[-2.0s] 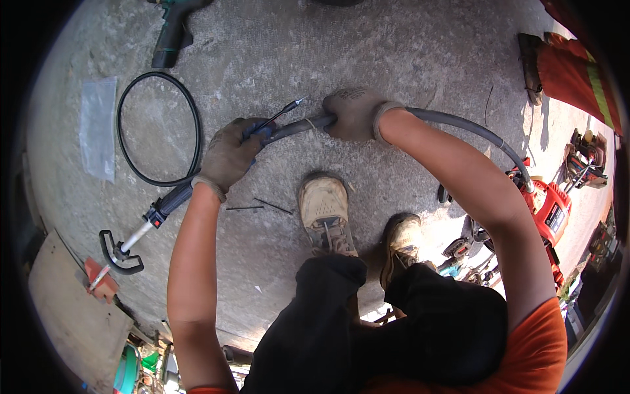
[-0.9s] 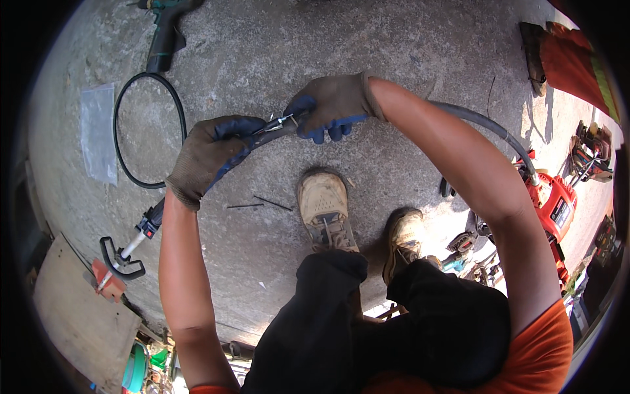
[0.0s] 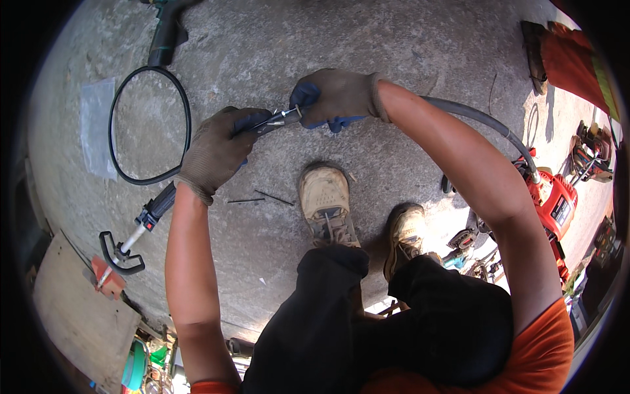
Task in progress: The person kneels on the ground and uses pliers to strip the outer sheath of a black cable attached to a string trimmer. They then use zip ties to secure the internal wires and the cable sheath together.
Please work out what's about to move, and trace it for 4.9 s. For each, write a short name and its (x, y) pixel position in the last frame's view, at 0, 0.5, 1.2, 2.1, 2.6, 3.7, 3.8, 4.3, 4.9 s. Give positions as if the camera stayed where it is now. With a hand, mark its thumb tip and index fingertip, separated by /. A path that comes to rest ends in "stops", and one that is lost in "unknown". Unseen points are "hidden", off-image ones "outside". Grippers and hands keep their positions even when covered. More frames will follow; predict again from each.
string trimmer with grey flexible shaft: (281, 123) (290, 116) (285, 118) (283, 115) (278, 119) (288, 111) (287, 114) (291, 115) (292, 115)
left hand: (252, 134)/(261, 116) (280, 126)/(278, 108) (273, 119)/(279, 100) (269, 115)/(259, 105) (255, 113)/(264, 108) (281, 119)/(276, 113) (281, 117)/(275, 112) stops

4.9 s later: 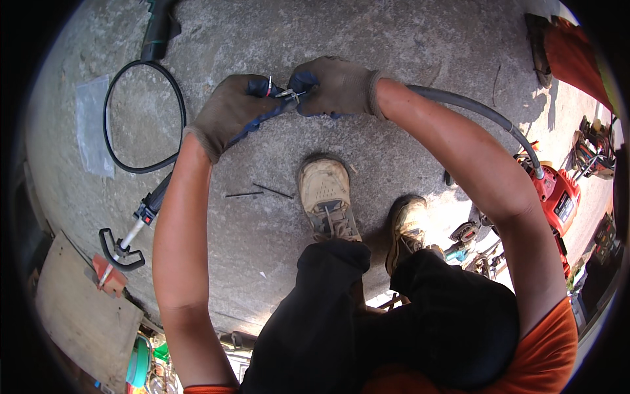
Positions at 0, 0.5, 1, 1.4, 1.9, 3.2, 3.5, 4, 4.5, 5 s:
string trimmer with grey flexible shaft: (289, 105) (292, 107) (392, 89) (306, 104) (299, 109) stops
left hand: (276, 104)/(275, 103) (285, 105)/(280, 105) (291, 105)/(290, 106) (296, 108)/(289, 110) (289, 114)/(286, 100) (281, 115)/(280, 103) (292, 112)/(286, 100) (278, 109)/(278, 104) (278, 126)/(282, 106) (277, 126)/(272, 116)
right hand: (305, 112)/(301, 96) (303, 113)/(302, 94) (287, 103)/(285, 83) (315, 112)/(309, 93) (311, 115)/(309, 92) (315, 107)/(310, 93) (313, 101)/(307, 92) (316, 103)/(311, 94) stops

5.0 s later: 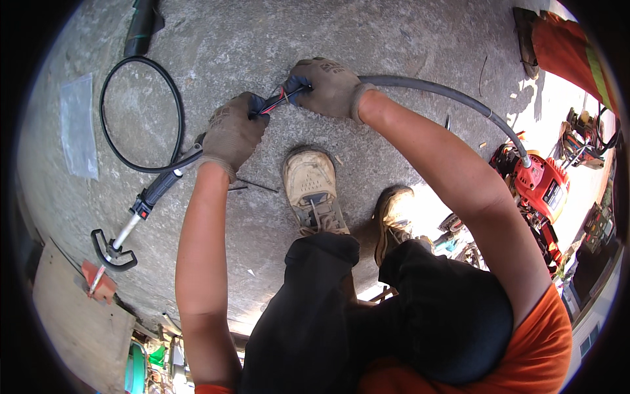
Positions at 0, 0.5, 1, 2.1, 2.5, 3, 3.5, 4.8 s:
left hand: (261, 119)/(256, 109) (261, 116)/(261, 102) (272, 120)/(275, 108) (272, 115)/(272, 116) (279, 105)/(272, 113) (279, 118)/(284, 106) (275, 115)/(276, 104) (280, 108)/(271, 102)

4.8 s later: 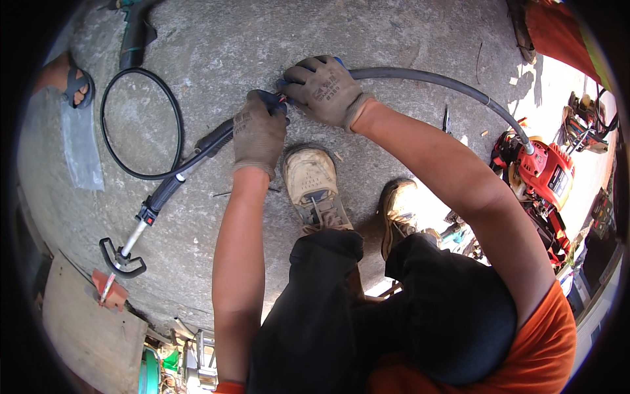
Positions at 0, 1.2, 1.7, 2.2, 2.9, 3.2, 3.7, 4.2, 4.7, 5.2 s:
string trimmer with grey flexible shaft: (283, 98) (291, 93) (284, 97) (289, 99) (286, 98) (294, 95) (294, 95) (309, 88) (284, 99) (307, 92)
black sheathed cable with wire ends: (136, 70) (136, 68) (136, 69) (138, 69) (136, 68) (134, 69) (130, 72) (121, 67) (125, 71) (131, 72)
left hand: (276, 108)/(267, 103) (267, 110)/(265, 90) (276, 102)/(272, 95) (281, 99)/(275, 90) (276, 104)/(272, 86) (293, 100)/(287, 80) (286, 100)/(283, 80) (292, 99)/(287, 80) (265, 108)/(265, 97) (294, 99)/(288, 85)
right hand: (297, 102)/(285, 88) (314, 84)/(304, 63) (298, 104)/(286, 84) (295, 103)/(286, 80) (293, 98)/(287, 84) (308, 95)/(299, 83) (313, 91)/(309, 77) (311, 88)/(305, 80) (306, 91)/(301, 86) (324, 85)/(316, 78)

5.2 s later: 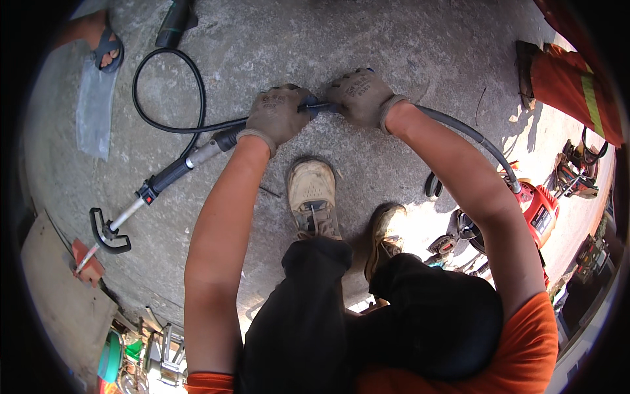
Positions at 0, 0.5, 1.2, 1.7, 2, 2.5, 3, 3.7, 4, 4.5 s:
string trimmer with grey flexible shaft: (323, 109) (341, 104) (341, 102) (335, 101) (325, 104) (315, 106) (315, 106) (368, 100) (378, 99) (391, 93)
black sheathed cable with wire ends: (167, 50) (241, 100) (330, 104) (319, 107) (317, 108) (302, 100) (303, 100) (371, 94) (402, 97) (455, 118)
left hand: (311, 113)/(307, 99) (310, 113)/(304, 101) (292, 105)/(294, 88) (265, 120)/(260, 108) (269, 114)/(267, 103) (273, 90)/(258, 68) (250, 110)/(225, 92) (304, 116)/(309, 90) (291, 112)/(299, 85) (316, 112)/(316, 72)
right hand: (340, 106)/(334, 98) (483, 115)/(482, 112) (534, 110)/(532, 107) (502, 114)/(498, 107) (355, 117)/(346, 94) (395, 93)/(389, 83) (447, 93)/(440, 88) (464, 114)/(475, 117) (501, 132)/(504, 133) (566, 191)/(565, 188)

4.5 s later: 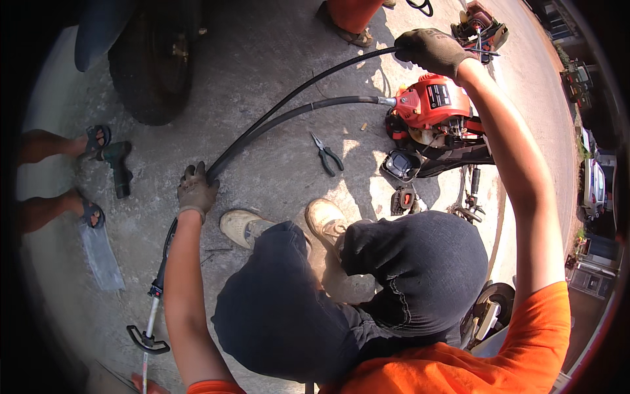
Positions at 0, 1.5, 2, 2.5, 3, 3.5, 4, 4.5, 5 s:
string trimmer with grey flexible shaft: (246, 140) (292, 120) (298, 121) (299, 118) (301, 117) (303, 116) stops
black sheathed cable with wire ends: (261, 120) (198, 113) (200, 113) (203, 119) (204, 108) (211, 92) (215, 83) (214, 81) (217, 72)
left hand: (215, 184)/(201, 163) (268, 124)/(270, 125) (284, 125)/(284, 124) (286, 129)/(283, 129) (287, 122)/(291, 122) (290, 123)/(295, 112) (293, 118)/(299, 109) (292, 118)/(301, 110) (300, 111)/(306, 104)
right hand: (399, 53)/(404, 53) (317, 123)/(316, 117) (314, 123)/(309, 119) (313, 120)/(307, 110) (314, 119)/(306, 104) (315, 119)/(308, 103) (311, 116)/(306, 102) (317, 121)/(318, 114) (315, 119)/(316, 113)

